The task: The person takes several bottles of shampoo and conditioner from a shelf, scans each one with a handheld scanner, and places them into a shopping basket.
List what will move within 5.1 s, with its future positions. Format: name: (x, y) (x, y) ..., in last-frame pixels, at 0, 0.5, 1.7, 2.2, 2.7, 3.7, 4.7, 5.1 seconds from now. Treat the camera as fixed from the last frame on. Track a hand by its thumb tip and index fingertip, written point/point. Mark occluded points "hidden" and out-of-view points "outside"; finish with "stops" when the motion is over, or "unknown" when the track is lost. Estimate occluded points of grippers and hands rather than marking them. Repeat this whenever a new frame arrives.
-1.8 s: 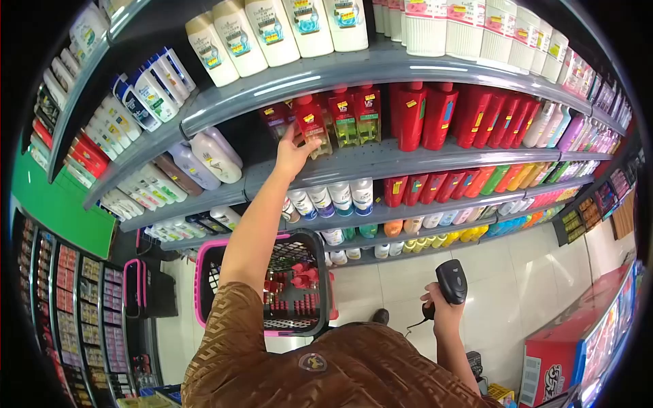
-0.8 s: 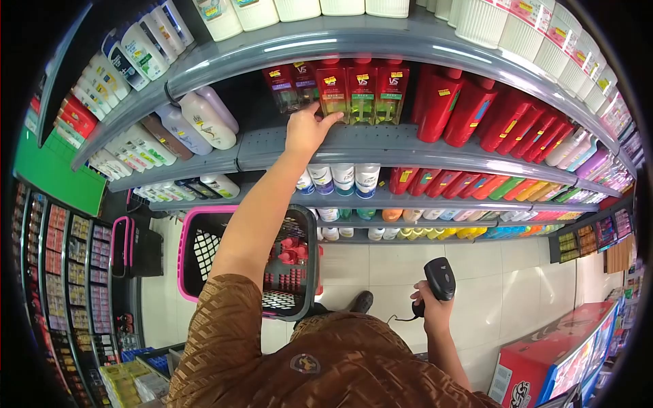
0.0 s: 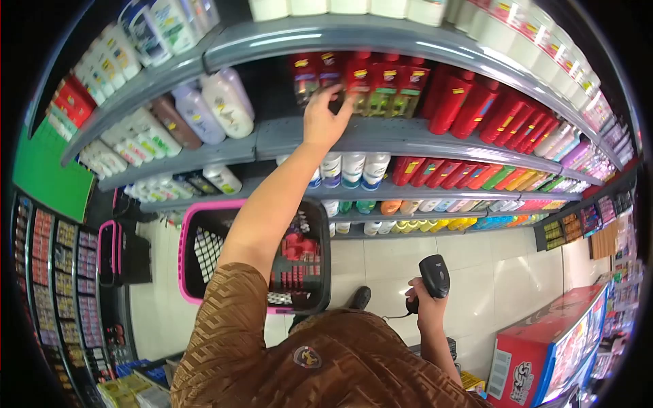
black handheld barcode scanner: (434, 277) (380, 283) (296, 267) (305, 265) (256, 302) (251, 307) (410, 265) (444, 253)
red pump bottle with amber base: hidden (244, 256) (208, 267) (265, 234) (222, 234) (221, 248) (375, 238) (406, 230)
left hand: (350, 101)/(340, 89) (241, 256)/(237, 257) (196, 263)/(200, 251) (245, 260)/(252, 232) (205, 234)/(234, 238) (204, 249)/(229, 249) (368, 291)/(354, 233) (405, 270)/(395, 218)
right hand: (416, 282)/(415, 281) (361, 287)/(363, 285) (272, 295)/(286, 270) (270, 280)/(289, 254) (247, 325)/(255, 295) (250, 321)/(253, 306) (367, 284)/(394, 251) (418, 271)/(434, 244)

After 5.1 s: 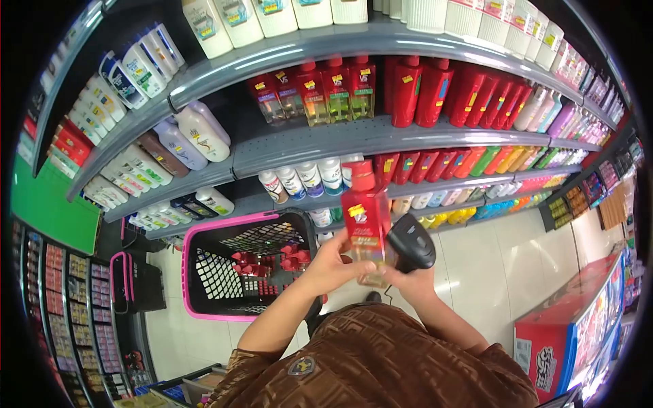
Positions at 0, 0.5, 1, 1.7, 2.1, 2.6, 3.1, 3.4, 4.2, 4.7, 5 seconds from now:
black handheld barcode scanner: (410, 243) (434, 238) (440, 246) (437, 246) (439, 250) (436, 254) (437, 258) (438, 264) (341, 296) (330, 319) (304, 294)
red pump bottle with amber base: (366, 224) (276, 119) (285, 106) (288, 102) stops
red pump bottle with purple label: hidden hidden hidden hidden hidden hidden hidden hidden (249, 270) (250, 272) (233, 278)
left hand: (369, 263)/(356, 215) (296, 140)/(280, 119) (297, 122)/(280, 108) (300, 117)/(284, 117) (300, 118)/(284, 121) (299, 120)/(287, 120) (297, 121)/(288, 120) (300, 123)/(288, 121) (248, 273)/(245, 264) (254, 272)/(253, 270) (231, 276)/(228, 270)
right hand: (383, 263)/(398, 234) (419, 249)/(420, 241) (425, 254)/(426, 253) (422, 256)/(423, 252) (424, 258)/(425, 254) (422, 263)/(423, 262) (423, 267)/(423, 265) (422, 272)/(423, 270) (327, 301)/(330, 298) (316, 323)/(320, 320) (288, 307)/(295, 293)

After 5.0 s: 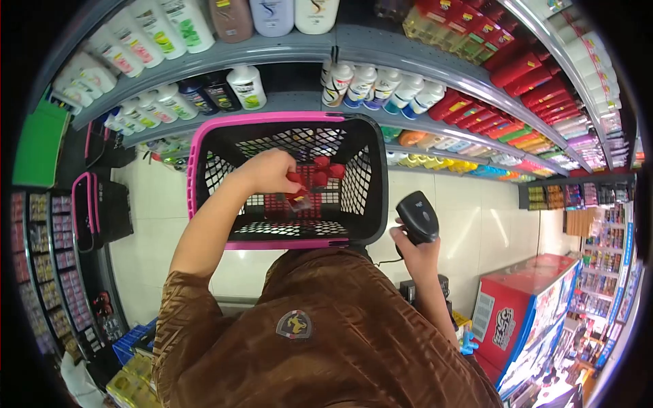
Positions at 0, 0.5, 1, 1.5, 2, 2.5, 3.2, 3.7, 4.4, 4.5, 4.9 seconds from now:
black handheld barcode scanner: (417, 217) (419, 216) (442, 246) (428, 261) (461, 236) (493, 212) (512, 209) (504, 214) (488, 208) stops
red pump bottle with purple label: (296, 191) (354, 217) (373, 186) (395, 190) (441, 171) (483, 159) (455, 18) (423, 2) (407, 2) stops
left hand: (295, 189)/(285, 179) (325, 126)/(335, 126) (348, 171)/(386, 186) (364, 177)/(402, 193) (409, 164)/(434, 177) (450, 152)/(466, 162) (457, 42)/(430, 9) (430, 24)/outside (416, 30)/(387, 9) stops
right hand: (394, 231)/(403, 216) (376, 268)/(389, 206) (403, 278)/(412, 246) (404, 296)/(423, 252) (446, 267)/(459, 235) (489, 240)/(493, 214) (506, 230)/(505, 208) (495, 233)/(495, 217) (478, 227)/(479, 211) stops

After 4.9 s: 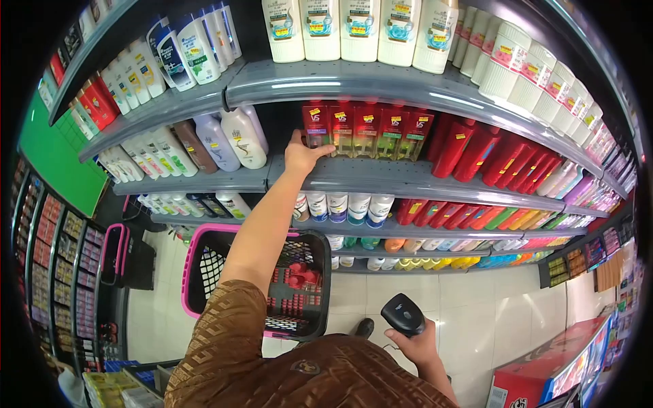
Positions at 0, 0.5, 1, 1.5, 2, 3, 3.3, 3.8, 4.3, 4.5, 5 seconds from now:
black handheld barcode scanner: (403, 315) (405, 320) (392, 331) (328, 337) (301, 344) (290, 327) (275, 306) (264, 312) (283, 299) (272, 294) (233, 339)
red pump bottle with yellowish base: hidden hidden hidden (237, 277) (239, 277) (235, 286) (202, 287) (215, 302) (243, 292) (232, 280) (204, 282)
left hand: (332, 148)/(308, 136) (331, 148)/(309, 139) (326, 161)/(307, 144) (219, 269)/(217, 265) (242, 272)/(244, 269) (238, 289)/(238, 279) (207, 293)/(205, 279) (200, 286)/(197, 271) (223, 301)/(224, 268) (228, 311)/(219, 268) (191, 264)/(220, 268)
right hand: (385, 333)/(395, 319) (388, 338)/(397, 323) (370, 351)/(383, 334) (308, 354)/(323, 338) (279, 358)/(301, 341) (271, 343)/(288, 326) (260, 319)/(272, 307) (234, 336)/(254, 294) (248, 308)/(270, 282) (242, 305)/(262, 283) (220, 369)/(236, 335)

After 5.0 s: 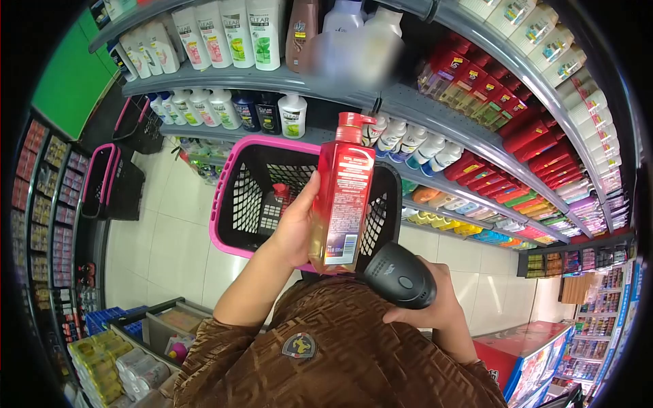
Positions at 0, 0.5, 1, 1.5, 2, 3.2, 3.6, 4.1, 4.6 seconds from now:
black handheld barcode scanner: (400, 276) (393, 275) (402, 281) (400, 281) (424, 252) (514, 249) (522, 250) stops
red pump bottle with yellowish base: (341, 200) (354, 208) (362, 210) (357, 213) (374, 213) (501, 195) (512, 125) (502, 119) (506, 121)
left hand: (311, 173)/(359, 184) (327, 178)/(367, 189) (335, 180)/(374, 190) (333, 186)/(373, 195) (385, 224)/(364, 201) (493, 228)/(494, 207) (509, 144)/(506, 123) (499, 138)/(488, 115) (501, 138)/(492, 123)
right hand: (380, 322)/(395, 272) (374, 311)/(393, 270) (384, 314)/(403, 270) (381, 314)/(398, 270) (381, 271)/(405, 243) (501, 251)/(503, 244) (514, 254)/(515, 248) unknown

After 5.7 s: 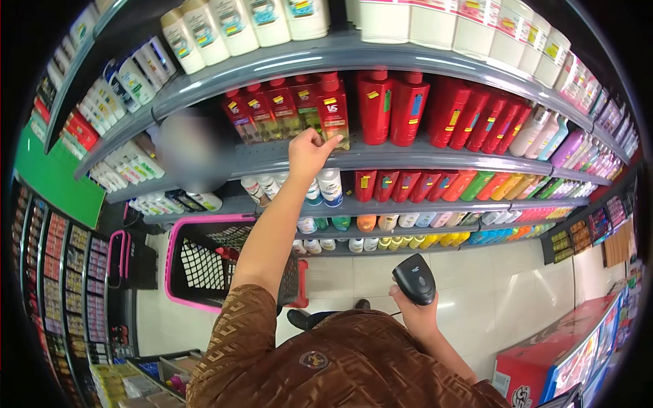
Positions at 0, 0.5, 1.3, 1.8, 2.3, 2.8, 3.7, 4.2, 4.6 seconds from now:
black handheld barcode scanner: (414, 280) (402, 288) (335, 291) (336, 307) (323, 274) (342, 257) (294, 316) (249, 319) (260, 314)
red pump bottle with purple label: hidden hidden (266, 264) (267, 265) (230, 265) (278, 258) (240, 259) (212, 263) (227, 260)
left hand: (339, 138)/(316, 148) (316, 164)/(302, 175) (268, 271)/(262, 264) (272, 271)/(263, 264) (229, 272)/(220, 264) (235, 209)/(225, 222) (214, 248)/(254, 254) (193, 252)/(224, 259) (207, 246)/(239, 257)
right hand: (392, 290)/(396, 284) (379, 298)/(384, 290) (319, 302)/(323, 289) (319, 313)/(325, 304) (309, 287)/(313, 278) (319, 295)/(322, 255) (284, 351)/(290, 308) (239, 347)/(252, 313) (248, 341)/(266, 308)

